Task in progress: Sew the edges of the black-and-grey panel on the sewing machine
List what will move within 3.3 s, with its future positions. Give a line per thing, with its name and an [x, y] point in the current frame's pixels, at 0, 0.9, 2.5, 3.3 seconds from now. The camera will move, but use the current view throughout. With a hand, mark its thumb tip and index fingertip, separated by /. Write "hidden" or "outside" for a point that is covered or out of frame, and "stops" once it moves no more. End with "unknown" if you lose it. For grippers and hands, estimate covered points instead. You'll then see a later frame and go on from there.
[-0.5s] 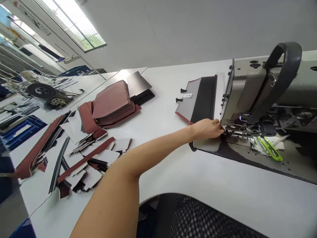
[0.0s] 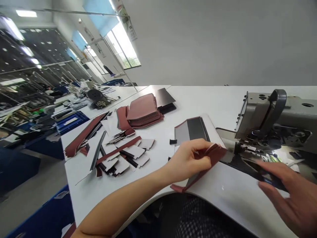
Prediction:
black-and-grey panel with maroon back: [195, 145] [195, 169] hidden [183, 201]
dark blue thread snips: [265, 175] [239, 168] hidden [244, 179]
left hand: [212, 163]/[222, 155] [215, 191]/[226, 172] unknown
right hand: [253, 176]/[251, 161] [231, 170]/[229, 162] unknown

